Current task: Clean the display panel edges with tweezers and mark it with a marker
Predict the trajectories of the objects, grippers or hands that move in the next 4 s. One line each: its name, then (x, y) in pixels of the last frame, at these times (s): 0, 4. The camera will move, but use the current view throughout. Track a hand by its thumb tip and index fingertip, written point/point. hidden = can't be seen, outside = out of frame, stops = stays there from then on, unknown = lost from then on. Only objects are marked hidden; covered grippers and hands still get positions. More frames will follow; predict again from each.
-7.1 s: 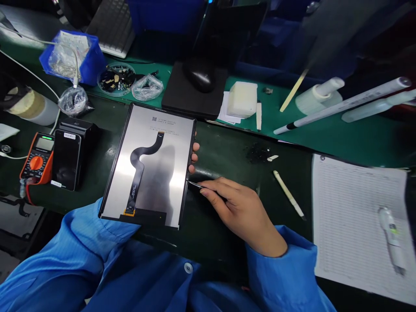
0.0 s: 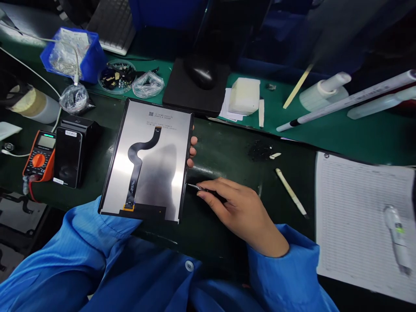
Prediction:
silver-backed display panel with flex cable: (148, 160) (134, 187)
cream pen-shaped stick: (291, 192) (253, 201)
left hand: (162, 132)/(191, 136) (194, 181)/(192, 187)
right hand: (200, 192)/(195, 187) (227, 200)/(221, 197)

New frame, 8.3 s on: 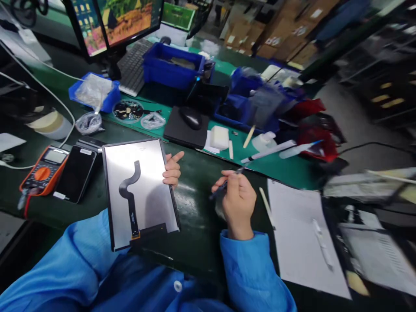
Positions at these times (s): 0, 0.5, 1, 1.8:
silver-backed display panel with flex cable: (140, 192) (142, 192) (161, 180) (169, 182)
metal tweezers: (225, 185) (202, 192) stops
left hand: (170, 156)/(182, 153) (172, 158)/(180, 156) (170, 154)/(186, 155) (187, 160)/(204, 164)
right hand: (228, 172)/(219, 173) (188, 197)/(184, 195) (186, 204)/(179, 208) (194, 195)/(190, 202)

